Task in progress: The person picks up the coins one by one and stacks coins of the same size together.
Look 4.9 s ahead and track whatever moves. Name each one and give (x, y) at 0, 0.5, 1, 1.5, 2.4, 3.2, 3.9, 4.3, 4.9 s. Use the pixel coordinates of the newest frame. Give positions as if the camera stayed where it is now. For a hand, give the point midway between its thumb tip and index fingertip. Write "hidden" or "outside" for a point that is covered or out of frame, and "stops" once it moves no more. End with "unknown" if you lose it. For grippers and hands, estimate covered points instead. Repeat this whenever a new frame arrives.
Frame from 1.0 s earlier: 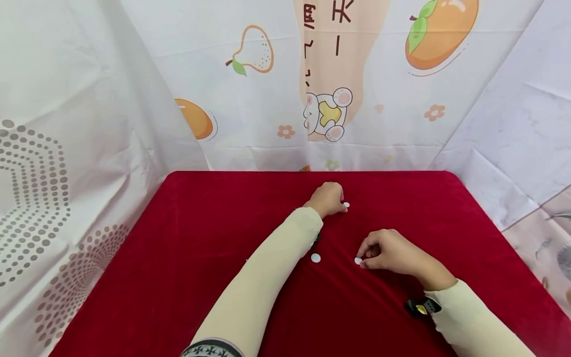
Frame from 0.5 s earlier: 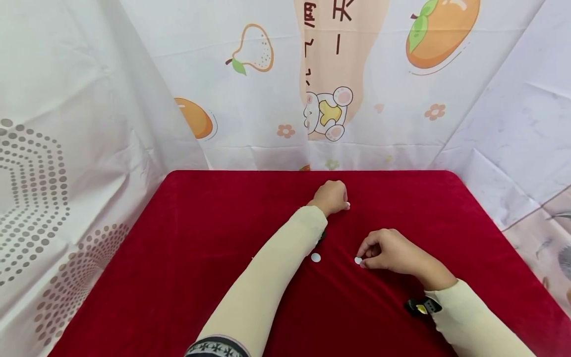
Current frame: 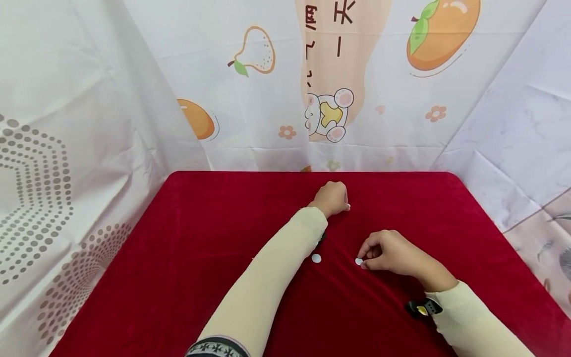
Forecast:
small silver coin: (349, 206) (348, 207) (346, 206) (343, 205) (340, 209) (348, 225) (351, 241) (355, 250) (357, 259)
left hand: (347, 210) (346, 209) (343, 208) (341, 209) (338, 213) (347, 229) (349, 246) (353, 255) (355, 264)

